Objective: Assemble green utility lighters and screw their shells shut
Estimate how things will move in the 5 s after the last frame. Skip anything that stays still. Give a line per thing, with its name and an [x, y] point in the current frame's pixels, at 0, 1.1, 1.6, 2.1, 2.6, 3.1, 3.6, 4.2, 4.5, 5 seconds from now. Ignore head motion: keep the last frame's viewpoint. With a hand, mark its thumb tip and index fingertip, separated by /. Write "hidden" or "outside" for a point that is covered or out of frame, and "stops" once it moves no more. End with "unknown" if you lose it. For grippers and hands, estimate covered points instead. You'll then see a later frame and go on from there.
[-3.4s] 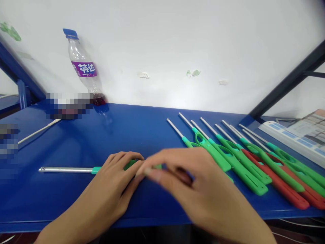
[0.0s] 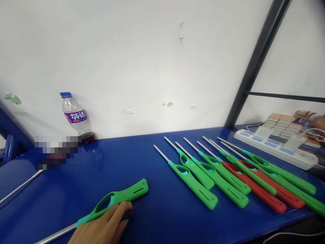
green utility lighter: [108, 204] [108, 204] [108, 204] [115, 198] [123, 199] [127, 199] [131, 200] [135, 203] stops
small screwdriver with red and clear handle: hidden hidden [142, 213] [133, 205] [158, 162] [154, 168] [152, 172] [153, 180] stops

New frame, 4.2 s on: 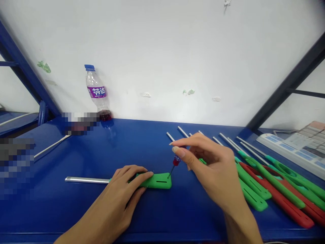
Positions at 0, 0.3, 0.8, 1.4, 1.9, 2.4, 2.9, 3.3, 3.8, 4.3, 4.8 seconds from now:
right hand: [175, 148]/[170, 148] [172, 150]/[172, 149] [173, 152]/[173, 157] [177, 148]/[172, 142] [181, 143]/[175, 144] [178, 147]/[177, 146] [179, 145]/[178, 146] [182, 142]/[180, 143] [180, 145]/[180, 148] [180, 144]/[176, 142] [175, 150]/[173, 147]

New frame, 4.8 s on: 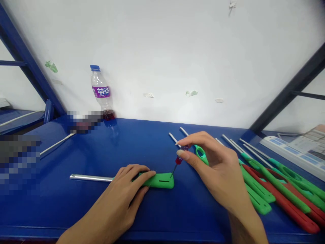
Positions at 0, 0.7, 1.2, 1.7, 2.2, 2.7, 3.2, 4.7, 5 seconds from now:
right hand: [179, 150]/[178, 147] [181, 152]/[177, 151] [179, 155]/[176, 154] [179, 154]/[180, 151] [176, 155]/[177, 150] [177, 152]/[179, 144] [178, 149]/[179, 141] [179, 152]/[172, 144] [173, 159]/[173, 155]

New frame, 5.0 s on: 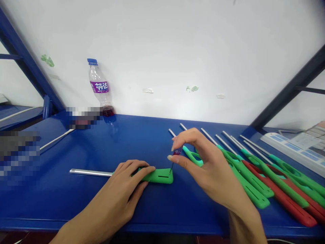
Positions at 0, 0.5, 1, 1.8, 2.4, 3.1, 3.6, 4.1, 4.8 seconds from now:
small screwdriver with red and clear handle: [175, 156] [173, 158] [177, 164] [178, 155] [177, 159] [197, 150] [187, 163] [183, 165] [184, 159]
tiny metal screw: hidden hidden hidden hidden hidden [170, 170] [170, 169] [169, 171] [166, 162]
right hand: [171, 154]/[171, 150] [174, 162]/[165, 157] [178, 170]/[193, 179] [172, 154]/[165, 149] [175, 152]/[167, 150] [179, 145]/[172, 141] [174, 162]/[170, 171] [173, 169]/[171, 173] [169, 157]/[164, 162]

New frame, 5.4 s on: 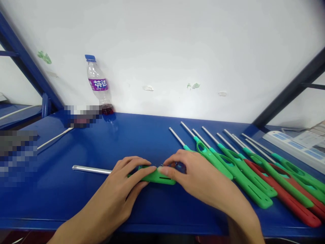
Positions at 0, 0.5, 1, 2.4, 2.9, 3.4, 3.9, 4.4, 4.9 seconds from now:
green utility lighter: [146, 174] [164, 169] [160, 166] [168, 205] [185, 211] [159, 166] [160, 167] stops
small screwdriver with red and clear handle: [180, 166] [232, 166] [221, 161] [248, 187] [253, 181] [195, 155] [194, 155] [193, 154] [198, 152]
left hand: [143, 177]/[158, 170] [135, 169]/[147, 162] [132, 171]/[146, 166] unknown
right hand: [159, 166]/[162, 167] [190, 162]/[195, 169] [185, 161]/[184, 162] [211, 135]/[200, 176] [240, 135]/[222, 183] [172, 135]/[177, 124] [178, 150]/[172, 128] [175, 150]/[171, 130] [179, 148]/[175, 128]

